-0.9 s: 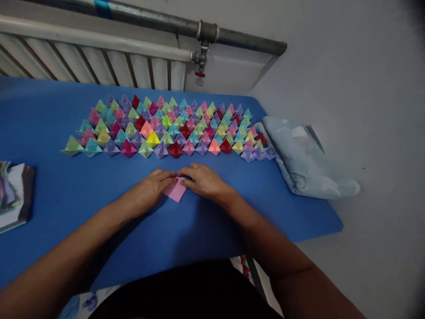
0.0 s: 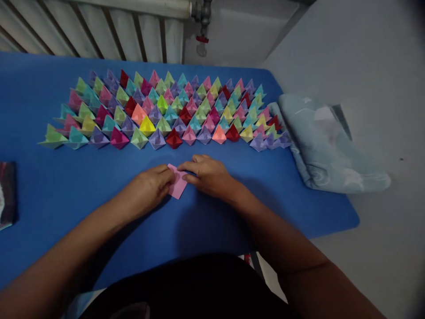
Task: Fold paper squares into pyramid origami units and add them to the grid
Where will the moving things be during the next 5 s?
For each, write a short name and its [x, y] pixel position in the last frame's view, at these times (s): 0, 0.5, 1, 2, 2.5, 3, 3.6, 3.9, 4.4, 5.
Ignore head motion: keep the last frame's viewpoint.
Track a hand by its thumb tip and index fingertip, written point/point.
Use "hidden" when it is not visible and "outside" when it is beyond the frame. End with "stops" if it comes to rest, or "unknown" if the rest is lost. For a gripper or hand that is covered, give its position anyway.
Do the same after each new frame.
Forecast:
left hand: [171, 182]/[174, 187] [167, 192]/[172, 186] [167, 186]/[171, 185] [164, 179]/[158, 186] [161, 178]/[156, 184] [169, 186]/[182, 180] [168, 190]/[173, 183] [167, 189]/[170, 188] [164, 190]/[166, 182] [161, 179]/[160, 184]
right hand: [185, 175]/[178, 170] [187, 189]/[179, 173] [188, 182]/[180, 173] [186, 173]/[189, 178] [186, 174]/[191, 175] [187, 173]/[189, 171] [184, 176]/[175, 182] [185, 179]/[177, 182] [175, 180]/[173, 182] [170, 178]/[174, 180]

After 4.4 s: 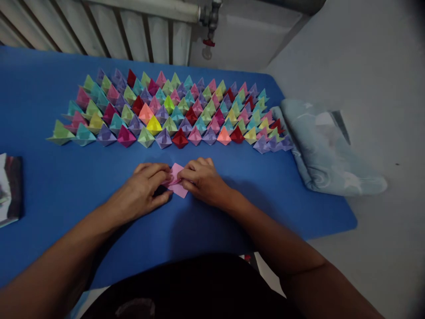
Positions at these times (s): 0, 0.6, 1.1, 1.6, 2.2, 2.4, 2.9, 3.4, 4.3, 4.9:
light pink folded origami paper: [178, 180] [178, 180] [179, 180] [179, 180] [179, 179] [179, 179] [180, 178] [180, 173] [188, 189] [188, 202]
left hand: [170, 188]/[172, 180] [167, 177]/[166, 182] [166, 178]/[162, 181] [166, 177]/[168, 176] [167, 181]/[174, 181] [168, 184]/[176, 183] [172, 178]/[175, 178] [178, 171]/[181, 163] [185, 198]/[170, 195] [182, 203]/[172, 202]
right hand: [181, 179]/[178, 181] [176, 177]/[179, 179] [176, 175]/[180, 178] [176, 175]/[181, 179] [175, 170]/[181, 169] [177, 167]/[181, 167] [186, 157]/[191, 160] [203, 171]/[205, 173] [185, 191]/[183, 186] [181, 202]/[182, 201]

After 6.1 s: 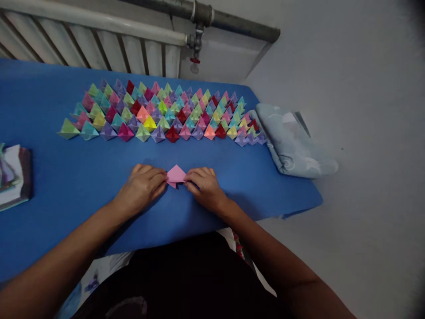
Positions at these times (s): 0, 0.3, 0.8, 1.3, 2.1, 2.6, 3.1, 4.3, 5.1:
left hand: [167, 182]/[168, 179] [168, 174]/[165, 178] [168, 172]/[163, 177] [167, 173]/[163, 177] [171, 178]/[178, 175] [163, 187]/[178, 180] [157, 192]/[167, 179] [176, 179]/[176, 179] [176, 177]/[173, 175]
right hand: [184, 181]/[182, 181] [185, 175]/[186, 179] [186, 173]/[188, 179] [186, 173]/[189, 179] [189, 175]/[186, 172] [177, 183]/[172, 171] [178, 185]/[172, 172] [207, 179]/[201, 172] [209, 176]/[203, 173]

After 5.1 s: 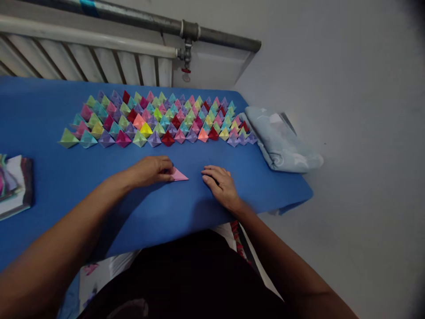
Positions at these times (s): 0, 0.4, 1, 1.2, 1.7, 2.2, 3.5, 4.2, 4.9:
light pink folded origami paper: [175, 175] [174, 166] [161, 156] [159, 154] [166, 159] [167, 155] [164, 160] [161, 162] [158, 157]
left hand: [173, 178]/[170, 177] [169, 168]/[170, 171] [167, 154]/[165, 153] [162, 155]/[161, 154] [163, 157]/[163, 150] [165, 157]/[163, 153] [162, 152]/[161, 154] [159, 150]/[158, 156] [155, 147]/[151, 151]
right hand: [203, 175]/[198, 173] [204, 174]/[199, 173] [168, 152]/[168, 152] [168, 150]/[168, 148] [171, 157]/[164, 151] [176, 153]/[165, 150] [165, 153]/[168, 160] [161, 154]/[166, 160] [156, 164]/[163, 170]

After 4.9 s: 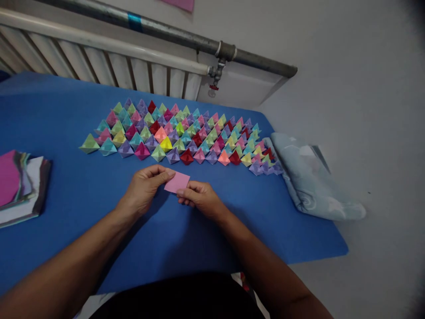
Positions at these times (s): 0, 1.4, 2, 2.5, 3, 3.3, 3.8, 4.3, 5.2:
light pink folded origami paper: [177, 183] [184, 185] [185, 193] [180, 200] stops
left hand: [177, 172]/[171, 175] [185, 185]/[176, 190] [183, 192]/[173, 200] [173, 198]/[166, 201] [177, 202]/[181, 203] [177, 208]/[180, 202] [176, 204]/[178, 202] [178, 206]/[186, 198] [180, 202]/[186, 199]
right hand: [174, 191]/[179, 197] [181, 182]/[185, 187] [185, 183]/[186, 188] [179, 190]/[181, 187] [186, 198]/[183, 197] [190, 204]/[184, 198] [190, 203]/[186, 199] [190, 202]/[186, 203] [190, 198]/[190, 201]

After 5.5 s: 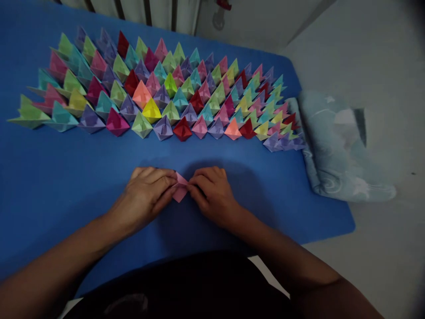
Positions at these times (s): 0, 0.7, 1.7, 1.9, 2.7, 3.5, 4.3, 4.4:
light pink folded origami paper: [179, 187] [178, 187] [177, 186] [177, 185] [178, 186] [180, 173] [177, 190] [176, 192]
left hand: [176, 188]/[179, 185] [172, 183]/[167, 185] [168, 182]/[171, 178] [161, 189]/[174, 182] [176, 179]/[181, 178] [181, 180]/[166, 172] [172, 190]/[172, 190] [170, 197]/[171, 194]
right hand: [187, 183]/[188, 186] [186, 180]/[189, 183] [185, 178]/[191, 181] [185, 178]/[190, 181] [189, 180]/[189, 178] [186, 182]/[188, 174] [182, 191]/[178, 187] [182, 196]/[178, 192]

